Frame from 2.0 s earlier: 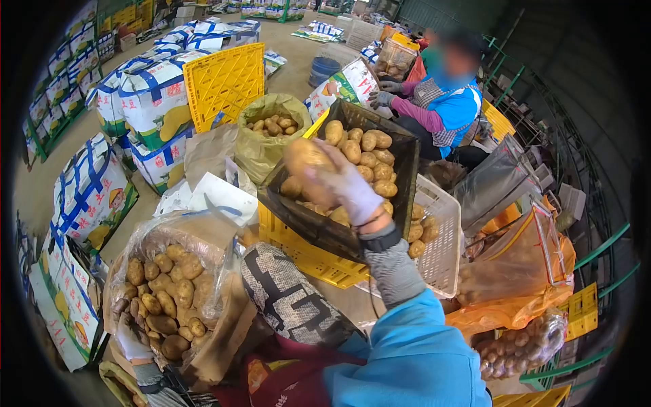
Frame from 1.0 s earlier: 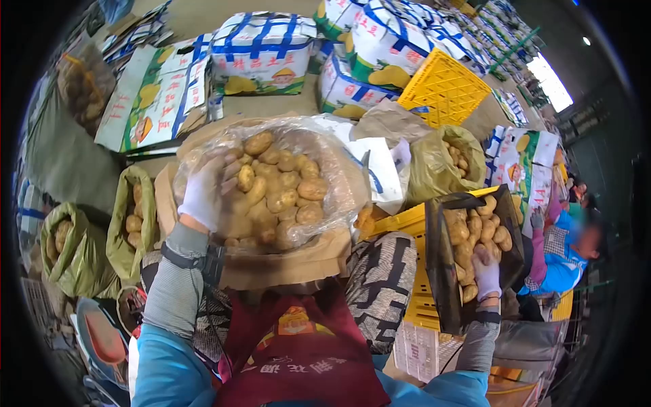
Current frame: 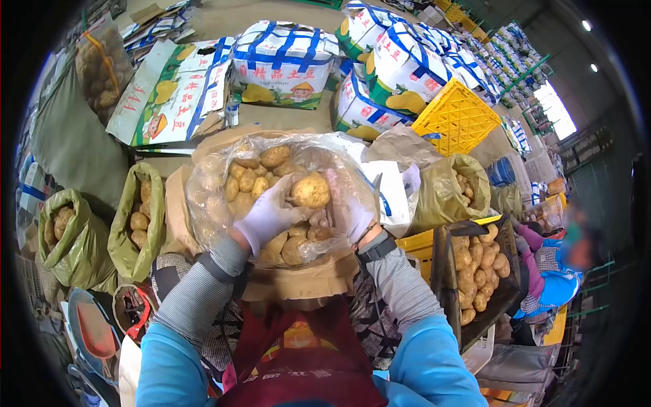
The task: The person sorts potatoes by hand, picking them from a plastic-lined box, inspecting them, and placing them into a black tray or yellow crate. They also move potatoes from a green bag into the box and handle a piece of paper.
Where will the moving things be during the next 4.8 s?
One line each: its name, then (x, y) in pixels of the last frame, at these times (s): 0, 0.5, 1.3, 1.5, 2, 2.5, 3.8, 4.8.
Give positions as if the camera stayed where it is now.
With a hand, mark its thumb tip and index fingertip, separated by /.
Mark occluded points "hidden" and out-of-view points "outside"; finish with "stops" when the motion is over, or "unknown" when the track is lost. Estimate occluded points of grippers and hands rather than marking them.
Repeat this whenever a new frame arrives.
plump yellow potato: (310, 191) (311, 193) (308, 194) (339, 192) (463, 317) hidden hidden hidden
left hand: (308, 213)/(303, 175) (287, 184)/(295, 183) (287, 196)/(294, 181) (278, 176)/(287, 171) (277, 177)/(286, 171) (211, 143)/(219, 138) (259, 165)/(277, 159) (288, 190)/(297, 175)
right hand: (329, 171)/(308, 188) (310, 195)/(311, 177) (305, 190)/(296, 179) (342, 193)/(337, 172) (466, 321)/(466, 318) (448, 224)/(446, 237) (303, 197)/(314, 142) (294, 192)/(312, 172)

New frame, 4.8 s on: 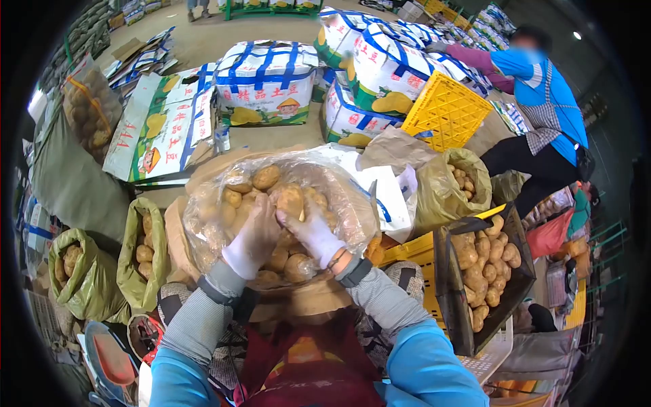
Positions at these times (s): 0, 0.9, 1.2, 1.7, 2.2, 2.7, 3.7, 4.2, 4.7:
clear plastic box liner: (277, 216) (277, 216) (277, 216) (268, 219) (267, 225) (265, 227) (276, 230) (275, 216) (273, 214)
left hand: (271, 214)/(281, 197) (272, 207)/(283, 205) (227, 204)/(249, 203) (224, 238)/(224, 229) (169, 228)/(170, 222) (170, 224)/(166, 227) (184, 214)/(189, 208) (181, 224)/(178, 236) (258, 233)/(263, 222)

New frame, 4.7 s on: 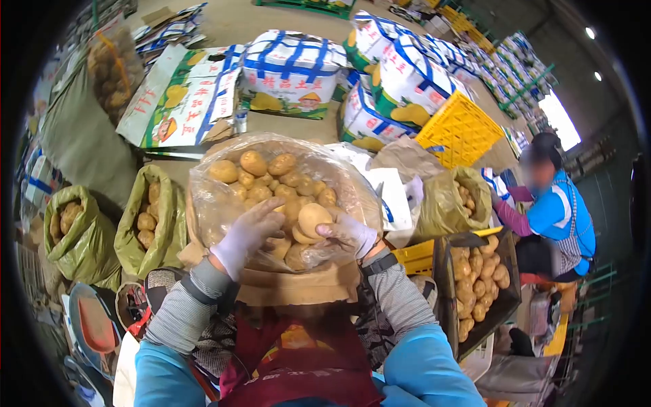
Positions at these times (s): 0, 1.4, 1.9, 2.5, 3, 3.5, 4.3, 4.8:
large tan potato: (314, 220) (323, 217) (321, 202) (354, 208) (456, 304) hidden hidden hidden
small oval potato: hidden (300, 239) (301, 230) (301, 241) (300, 227) (312, 219) hidden hidden
left hand: (280, 213)/(284, 205) (323, 213)/(327, 204) (310, 204)/(322, 208) (315, 206)/(322, 221) (303, 198)/(312, 210) (289, 189)/(314, 202) (294, 199)/(311, 209) (226, 160)/(256, 162)
right hand: (317, 226)/(304, 217) (337, 202)/(329, 198) (331, 201)/(335, 185) (348, 205)/(349, 198) (470, 304)/(470, 305) (346, 237)/(353, 206) unknown

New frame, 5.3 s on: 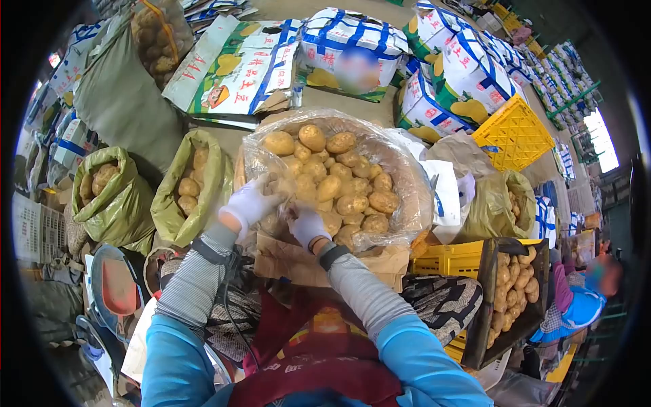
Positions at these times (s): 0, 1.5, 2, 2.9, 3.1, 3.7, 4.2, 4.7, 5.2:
oval yellow potato: hidden hidden hidden (377, 183) (401, 193) (387, 187) (540, 260) hidden hidden
small round potato: hidden hidden (319, 187) (391, 211) (416, 228) (396, 230) (527, 259) (488, 249) (543, 322)
medium oval potato: hidden hidden hidden (321, 159) (355, 209) (378, 218) (360, 196) (378, 192) (396, 197)
left hand: (285, 198)/(270, 176) (252, 161)/(256, 149) (255, 159)/(257, 149) (318, 160)/(324, 149) (358, 181)/(365, 191) (395, 192)/(399, 182) (362, 169)/(377, 181) (370, 179)/(381, 171) (386, 200)/(395, 175)
right hand: (284, 213)/(292, 209) (267, 168)/(275, 157) (313, 167)/(309, 168) (398, 172)/(368, 183) (423, 186)/(393, 193) (390, 189)/(377, 185) (545, 268)/(538, 251) (508, 235)/(493, 233) (398, 209)/(399, 185)

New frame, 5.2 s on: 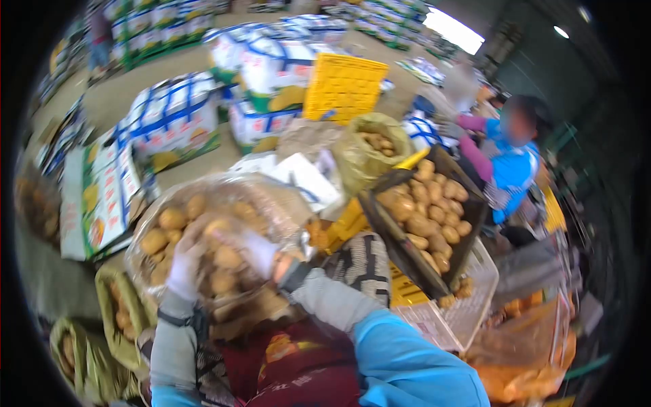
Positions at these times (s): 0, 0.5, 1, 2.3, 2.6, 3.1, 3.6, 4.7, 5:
small round potato: (446, 225) (551, 239) (589, 261) hidden hidden hidden hidden hidden hidden
medium oval potato: (219, 232) (567, 235) (581, 225) hidden hidden hidden hidden hidden hidden
large long potato: hidden hidden hidden (158, 268) (158, 268) (166, 256) (173, 246) (216, 237) (208, 241)
left hand: (210, 240)/(212, 214) (216, 261)/(222, 261) (202, 265)/(212, 262) (112, 269)/(121, 261) (118, 276)/(124, 271) (111, 270)/(116, 264) (127, 249)/(132, 243) (203, 223)/(206, 219) (196, 230)/(203, 228)
right hand: (217, 242)/(220, 219) (560, 236)/(576, 233) (562, 220)/(566, 218) (183, 340)/(179, 335) (173, 319)/(172, 314) (170, 246)/(163, 239) (180, 246)/(176, 232) (223, 211)/(216, 222) (213, 250)/(211, 216)

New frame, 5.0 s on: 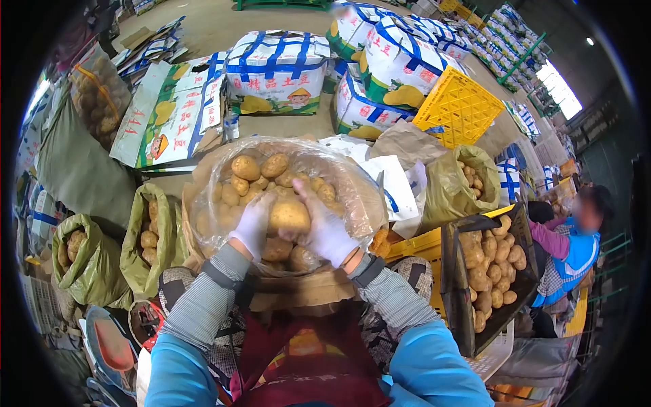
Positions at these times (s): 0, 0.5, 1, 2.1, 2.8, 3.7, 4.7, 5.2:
large long potato: (288, 216) (304, 214) (317, 210) (480, 258) hidden hidden hidden hidden
large oval yellow potato: hidden hidden hidden hidden hidden (281, 198) (286, 203) (465, 229)
left hand: (276, 196)/(283, 196) (286, 196)/(292, 201) (273, 196)/(271, 182) (253, 181)/(274, 186) (195, 160)/(229, 161) (240, 172)/(247, 169) (266, 193)/(275, 182) (263, 187)/(271, 174)
right hand: (287, 225)/(299, 189) (325, 187)/(318, 205) (309, 210)/(322, 187) (481, 264)/(484, 251) (269, 210)/(268, 202) (283, 216)/(292, 180) (288, 223)/(295, 186) (452, 255)/(472, 216)

